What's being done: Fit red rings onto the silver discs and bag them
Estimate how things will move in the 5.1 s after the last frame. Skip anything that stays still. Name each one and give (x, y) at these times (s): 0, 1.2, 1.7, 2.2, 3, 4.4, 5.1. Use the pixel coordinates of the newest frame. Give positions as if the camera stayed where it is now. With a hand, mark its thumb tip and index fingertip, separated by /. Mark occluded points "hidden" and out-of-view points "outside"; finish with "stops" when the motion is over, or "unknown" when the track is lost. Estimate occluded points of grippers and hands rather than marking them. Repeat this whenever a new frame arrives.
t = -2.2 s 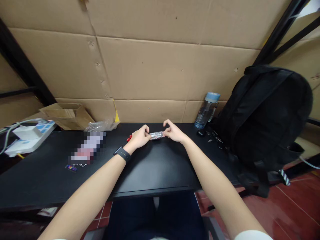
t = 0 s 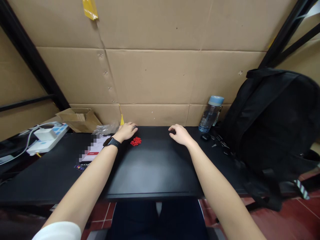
silver disc: hidden (177, 137) (176, 135) (161, 134) (155, 132) (155, 132) (156, 134)
red ring: hidden hidden (135, 137) (152, 136) (153, 132) (153, 132) (157, 133)
left hand: (137, 129)/(137, 128) (133, 142)/(133, 140) (136, 139)/(135, 139) (151, 137)/(152, 137) (153, 133)/(154, 134) stops
right hand: (171, 135)/(169, 131) (177, 140)/(175, 133) (176, 138)/(174, 132) (161, 138)/(162, 130) (154, 138)/(157, 130) (153, 139)/(156, 130) (157, 136)/(158, 138)

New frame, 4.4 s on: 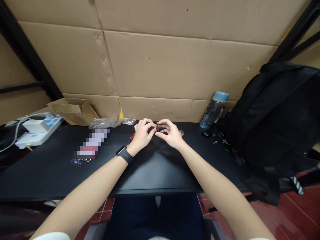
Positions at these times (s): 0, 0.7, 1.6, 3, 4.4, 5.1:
silver disc: (158, 127) (157, 130) (163, 145) stops
red ring: (155, 127) (158, 129) (163, 144) stops
silver disc: hidden hidden (173, 132) (171, 128) (155, 128) (156, 131)
red ring: hidden hidden (133, 135) (143, 127) (153, 128) (155, 130)
left hand: (155, 129)/(156, 129) (155, 126)/(157, 127) (132, 136)/(134, 133) (144, 128)/(143, 127) (154, 130)/(154, 131) (154, 128)/(154, 130)
right hand: (156, 134)/(159, 125) (159, 132)/(160, 134) (171, 136)/(171, 135) (172, 132)/(171, 127) (155, 135)/(157, 128) (157, 133)/(157, 135)

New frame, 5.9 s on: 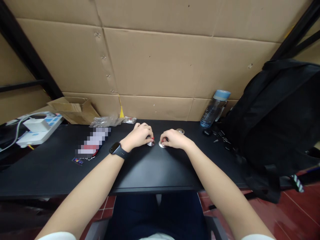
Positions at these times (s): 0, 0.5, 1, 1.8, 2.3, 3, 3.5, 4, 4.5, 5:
silver disc: (162, 144) (164, 143) (162, 124) (158, 127) (160, 126) (159, 126) (163, 122) (174, 117) (173, 140) (170, 140)
red ring: (162, 141) (166, 139) (165, 124) hidden hidden hidden hidden hidden (175, 135) (171, 137)
silver disc: (150, 143) (153, 141) (156, 124) (157, 127) (158, 126) (158, 126) (162, 122) (172, 117) (172, 142) (169, 142)
red ring: (152, 139) (153, 132) (153, 124) (155, 126) (155, 126) (155, 127) (159, 123) (170, 117) hidden hidden
clear plastic bag: hidden hidden hidden hidden hidden (109, 120) (110, 106) (161, 136) stops
left hand: (153, 139)/(152, 140) (153, 136)/(152, 139) (152, 124)/(152, 125) (155, 126)/(155, 127) (115, 120)/(111, 114) (109, 124)/(104, 120) (109, 111)/(110, 109) (162, 141)/(164, 143) (163, 152)/(170, 147) (161, 154)/(169, 147)
right hand: (164, 143)/(161, 142) (169, 141)/(167, 143) (165, 125)/(165, 127) (159, 127)/(159, 121) (159, 127)/(159, 121) (159, 128)/(159, 122) (163, 124)/(163, 118) (173, 118)/(173, 112) (175, 145)/(173, 140) (172, 145)/(171, 141)

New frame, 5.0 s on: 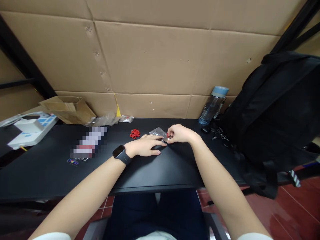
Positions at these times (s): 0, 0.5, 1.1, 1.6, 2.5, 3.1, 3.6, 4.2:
clear plastic bag: (159, 135) (159, 136) (159, 136) (158, 136) (157, 130) (159, 133) (159, 132) (157, 129)
left hand: (159, 153)/(166, 146) (158, 153)/(167, 147) (155, 151)/(163, 146) (151, 139)/(156, 132) (148, 131)/(150, 127) (150, 137)/(155, 134) (153, 132)/(153, 134) (150, 129)/(149, 132)
right hand: (169, 143)/(169, 139) (165, 139)/(165, 133) (160, 133)/(164, 129) (165, 131)/(162, 129) (162, 132)/(163, 127) (164, 136)/(159, 131) (163, 130)/(161, 131) (162, 129)/(161, 127)

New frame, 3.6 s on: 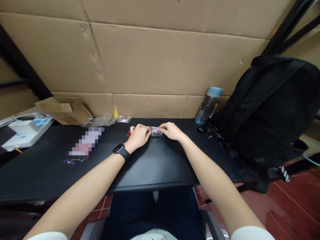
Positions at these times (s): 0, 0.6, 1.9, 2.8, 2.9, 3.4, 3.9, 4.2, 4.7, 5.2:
clear plastic bag: (156, 131) (154, 129) (132, 118) (135, 119) stops
silver disc: hidden hidden (172, 128) (173, 129) (174, 129) (160, 123) (152, 126) stops
red ring: hidden hidden (130, 131) (142, 130) (143, 130) (150, 129) (151, 128) (151, 127) (152, 128) (155, 126)
left hand: (150, 132)/(150, 134) (147, 129)/(147, 132) (129, 132)/(132, 131) (143, 131)/(143, 132) (147, 132)/(146, 133) (151, 131)/(151, 128) stops
right hand: (160, 130)/(158, 131) (160, 129)/(158, 127) (141, 121)/(137, 118) (176, 133)/(173, 124) (177, 133)/(173, 124) (162, 130)/(160, 120) (153, 134)/(153, 122) (153, 133)/(153, 122) (153, 133)/(153, 123) (152, 134)/(155, 128)

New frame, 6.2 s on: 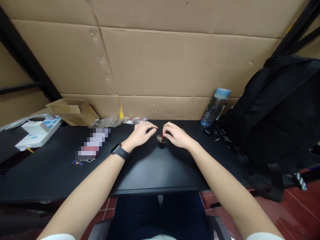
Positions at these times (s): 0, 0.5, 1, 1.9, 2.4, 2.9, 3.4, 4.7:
silver disc: hidden (179, 131) (180, 131) (171, 127) (158, 129) (159, 131) (159, 133) (167, 132)
red ring: hidden (139, 135) (146, 131) (155, 132) (156, 128) (160, 130) (161, 131) (169, 130)
left hand: (156, 131)/(158, 130) (141, 139)/(141, 138) (146, 132)/(146, 132) (156, 132)/(156, 133) (159, 131)/(158, 132) (160, 132)/(159, 133) (159, 127)/(162, 129) (104, 124)/(101, 121)
right hand: (165, 135)/(164, 137) (174, 136)/(172, 130) (178, 135)/(177, 128) (172, 133)/(169, 124) (158, 137)/(159, 126) (163, 131)/(161, 132) (163, 134)/(162, 135) (171, 129)/(172, 130)

